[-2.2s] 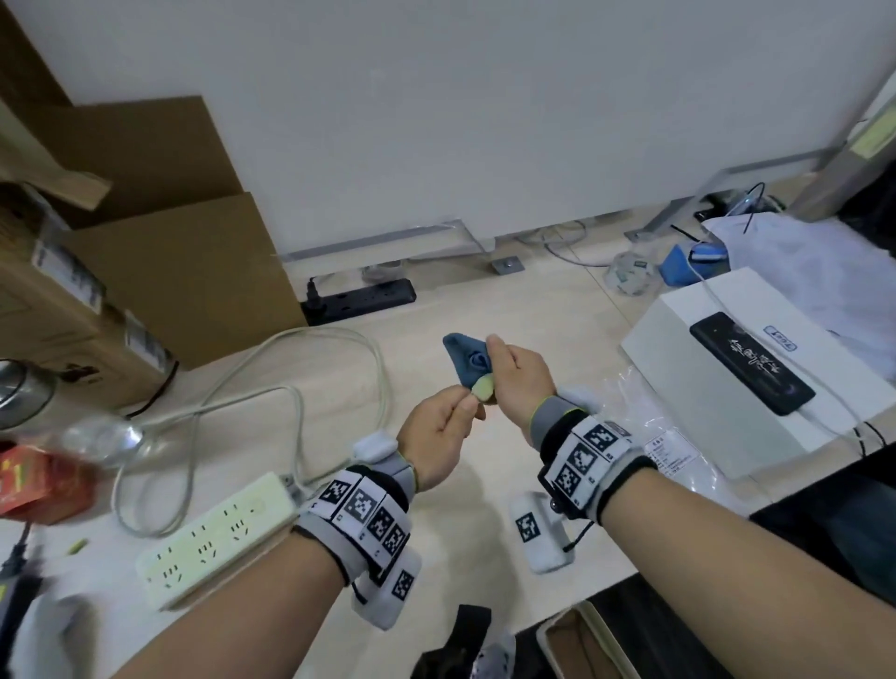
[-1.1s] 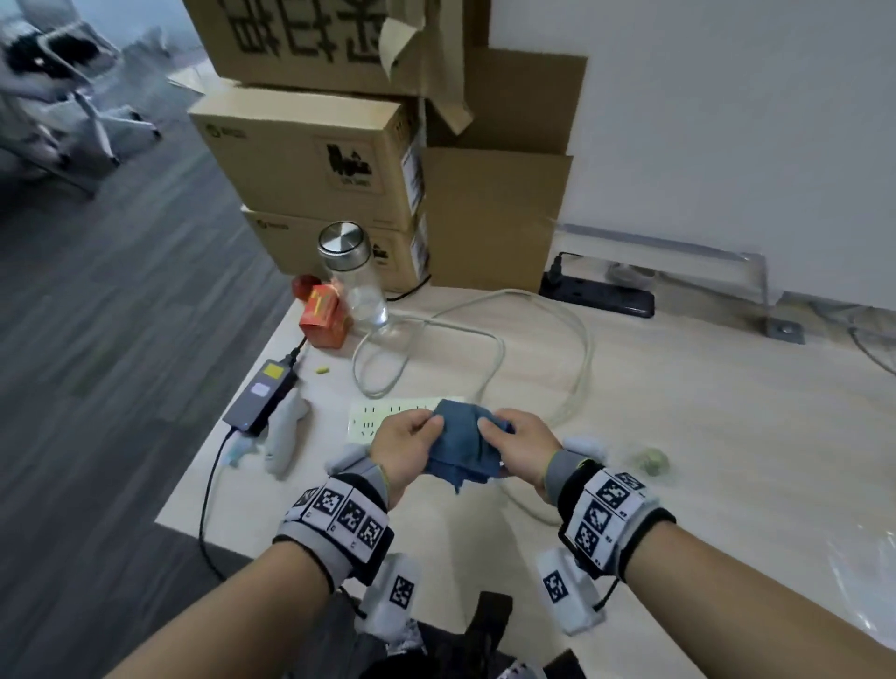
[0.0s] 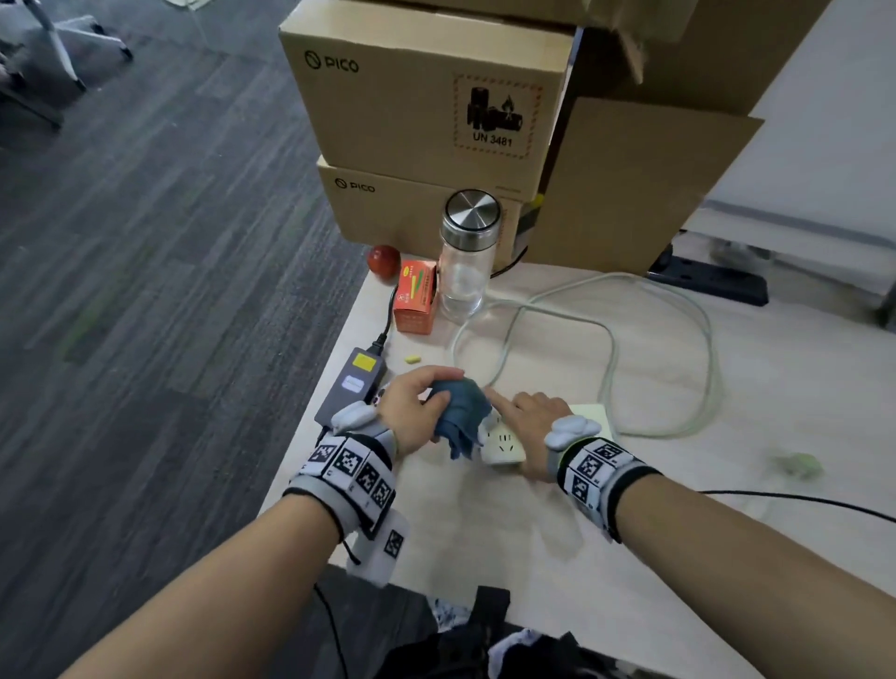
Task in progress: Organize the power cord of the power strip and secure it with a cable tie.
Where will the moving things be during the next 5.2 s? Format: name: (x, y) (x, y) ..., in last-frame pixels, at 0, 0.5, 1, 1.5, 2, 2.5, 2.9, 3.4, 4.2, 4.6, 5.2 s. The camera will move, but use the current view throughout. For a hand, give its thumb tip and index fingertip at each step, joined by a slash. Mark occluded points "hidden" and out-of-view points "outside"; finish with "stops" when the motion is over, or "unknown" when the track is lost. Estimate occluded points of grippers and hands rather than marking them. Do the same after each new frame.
blue cloth: (461, 413) (475, 425) (433, 413) stops
white power strip: (539, 434) (586, 451) (628, 450) (773, 497) (833, 505) (872, 516) outside outside outside outside (876, 553)
white power cord with plug: (602, 329) (602, 329) (602, 329) (676, 341) (689, 344) (772, 333) (759, 321) (731, 293) (683, 311) stops
left hand: (441, 393)/(461, 376) (480, 412)/(468, 394) (585, 491)/(576, 423) (739, 548)/(694, 481) (802, 560)/(749, 488) (859, 569)/(793, 499) (845, 416)/(857, 414) (756, 331)/(751, 349) (852, 529)/(839, 501) (782, 443)/(769, 419) (718, 424)/(698, 394)
right hand: (508, 464)/(484, 384) (565, 487)/(548, 409) (686, 494)/(688, 451) (829, 526)/(823, 502) outside/(884, 485) outside (857, 451)/(834, 442) (862, 499)/(854, 489) (883, 537)/outside (868, 518)/outside (876, 496)/outside

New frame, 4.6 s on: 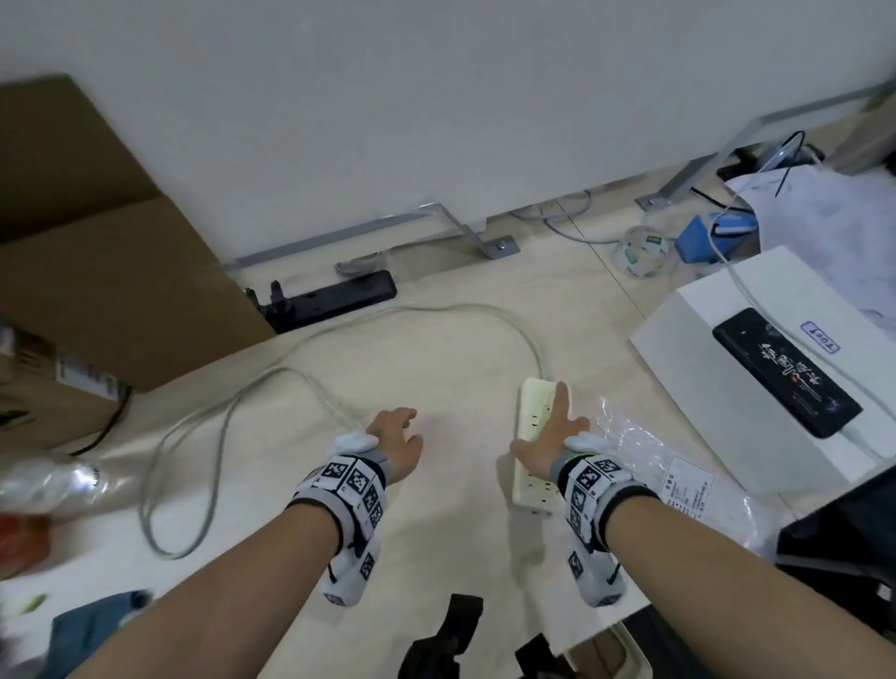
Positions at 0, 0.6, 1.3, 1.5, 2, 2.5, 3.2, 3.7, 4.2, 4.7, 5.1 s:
white power strip: (538, 445) (543, 468) (558, 465) stops
white power cord with plug: (280, 368) (286, 364) (306, 344) (298, 337) (322, 333) (334, 320) (325, 341) (327, 353) (317, 317) (313, 349) (318, 346)
left hand: (419, 432)/(414, 410) (372, 447)/(346, 430) (358, 399)/(349, 387) (355, 384)/(350, 378) (366, 380)/(361, 372) (400, 400)/(407, 385) (357, 348)/(362, 336) (282, 377)/(271, 387) (267, 301)/(264, 328) (235, 370)/(242, 372) (336, 406)/(310, 357)
right hand: (512, 445)/(560, 383) (513, 420)/(532, 366) (451, 306)/(449, 285) (453, 288)/(455, 280) (488, 283)/(499, 280) (404, 312)/(415, 312) (367, 366)/(338, 336) (367, 336)/(389, 342) (355, 323)/(366, 330) (351, 371)/(342, 342) (353, 370)/(346, 316)

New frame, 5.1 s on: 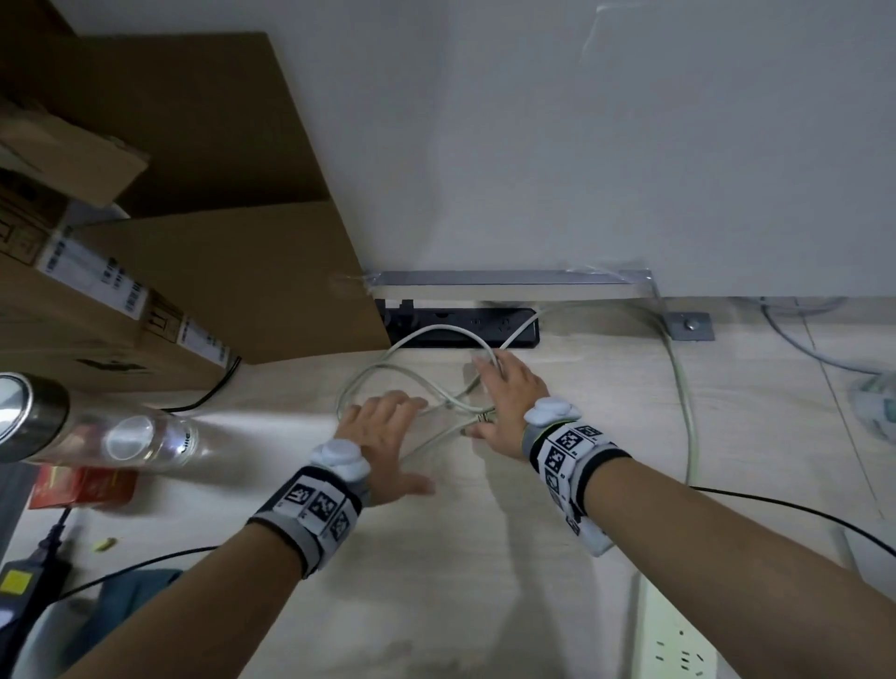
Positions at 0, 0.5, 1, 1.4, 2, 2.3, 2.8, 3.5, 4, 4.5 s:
white power strip: (672, 641) (672, 641) (672, 641) (643, 644) (690, 630) stops
white power cord with plug: (434, 385) (420, 392) (414, 409) (414, 409) (414, 409) (414, 409) (414, 409) (399, 412) (435, 416) (432, 418)
white cable tie: hidden hidden hidden hidden (830, 636) (814, 472) (736, 370) (725, 319) (695, 312) (682, 307)
left hand: (434, 476)/(422, 400) (386, 441)/(378, 424) (570, 553)/(578, 494) outside/(677, 604) outside/(702, 579) (709, 547)/(684, 507) (676, 437)/(682, 457) (629, 315)/(620, 307) (650, 331)/(651, 328) (649, 327)/(643, 320)
right hand: (463, 429)/(475, 360) (449, 438)/(464, 370) (656, 510)/(659, 480) outside/(783, 669) (843, 644)/(843, 648) (813, 468)/(825, 492) (748, 366)/(739, 378) (749, 327)/(733, 329) (714, 310)/(696, 306) (689, 304)/(681, 311)

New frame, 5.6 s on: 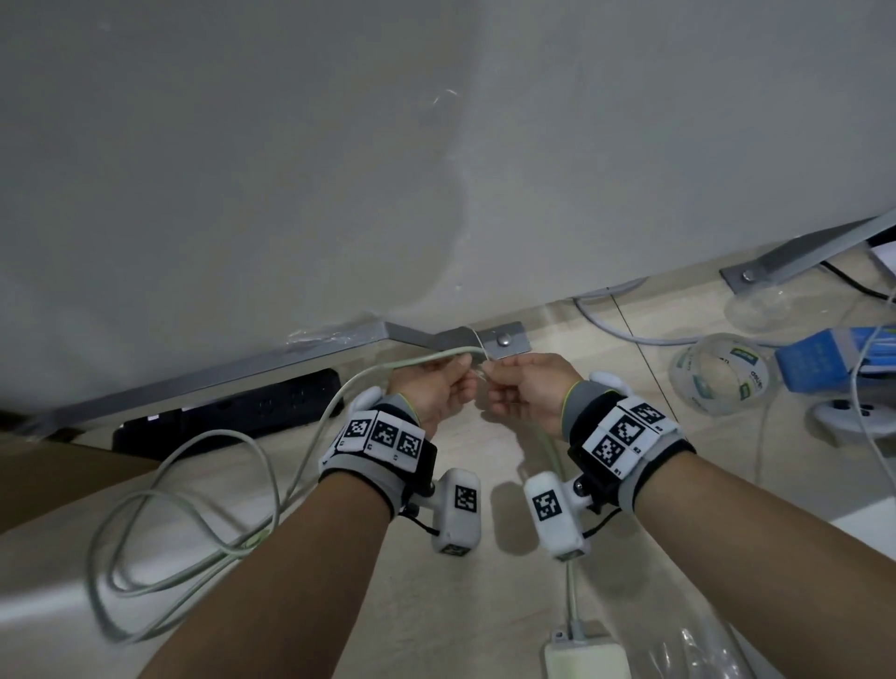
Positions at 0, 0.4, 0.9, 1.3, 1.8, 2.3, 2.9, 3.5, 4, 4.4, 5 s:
white power cord with plug: (245, 525) (248, 531) (244, 536) (242, 537) stops

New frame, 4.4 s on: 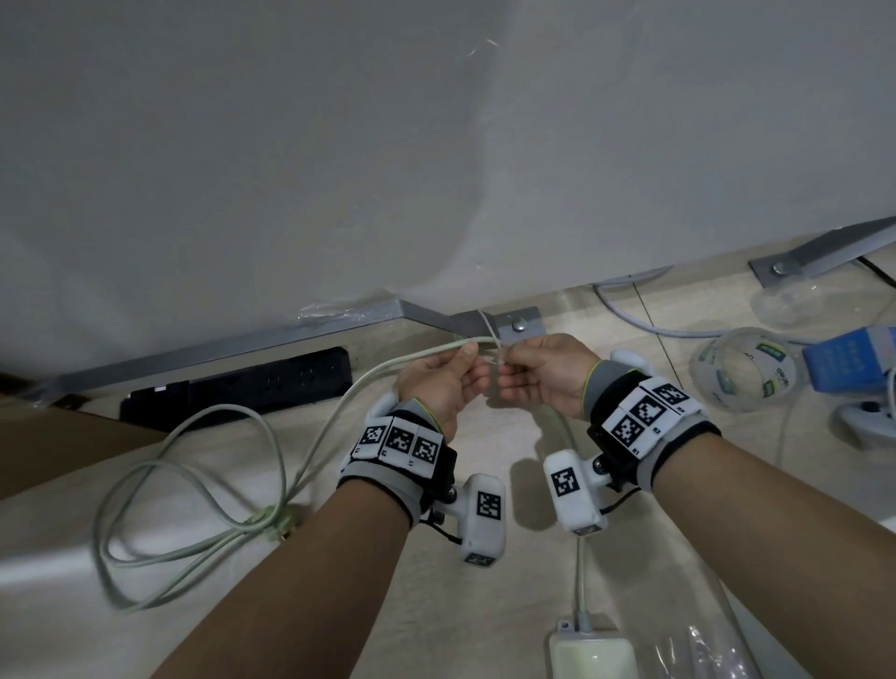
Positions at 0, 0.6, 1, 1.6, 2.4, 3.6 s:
white power cord with plug: (249, 518) (248, 520) (250, 521) (245, 521) (225, 530) (194, 526)
left hand: (475, 346)/(478, 355) (474, 347)/(479, 355) (475, 347)/(479, 357) (456, 334)/(454, 345) (440, 333)/(441, 339) (350, 355)/(399, 372)
right hand: (496, 356)/(500, 364) (495, 358)/(492, 363) (492, 359)/(490, 361) (498, 365)/(503, 373) (539, 338)/(548, 348) (505, 407)/(510, 413)

